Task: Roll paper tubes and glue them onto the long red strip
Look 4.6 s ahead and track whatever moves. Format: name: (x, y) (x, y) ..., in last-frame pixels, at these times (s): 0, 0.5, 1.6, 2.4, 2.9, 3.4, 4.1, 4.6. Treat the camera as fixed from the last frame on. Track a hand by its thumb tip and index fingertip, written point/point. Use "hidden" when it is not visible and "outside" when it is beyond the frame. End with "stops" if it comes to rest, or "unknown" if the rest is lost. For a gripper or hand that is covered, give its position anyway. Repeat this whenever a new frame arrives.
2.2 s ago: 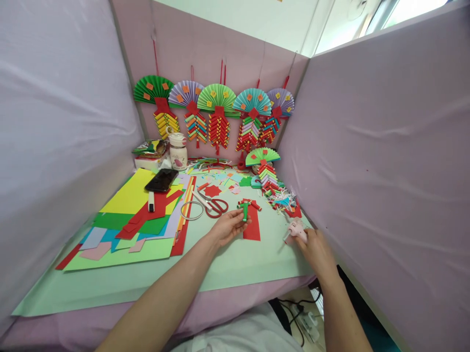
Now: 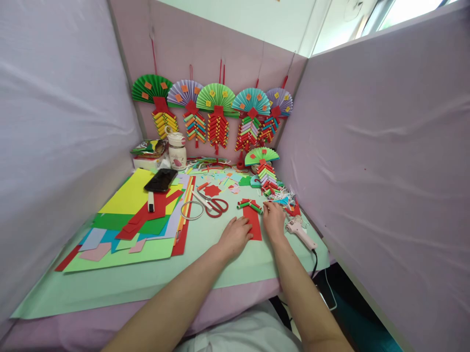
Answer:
left hand: (252, 234)/(253, 232) (252, 233)/(253, 231) (242, 209)/(247, 206) (241, 210)/(246, 207) (242, 214)/(247, 215) (255, 236)/(257, 234) (255, 235)/(257, 234) (258, 230)/(261, 222)
right hand: (266, 207)/(262, 204) (259, 209)/(253, 208) (258, 209)/(251, 205) (258, 208)/(251, 206) (267, 207)/(259, 202) (261, 209)/(253, 204) stops

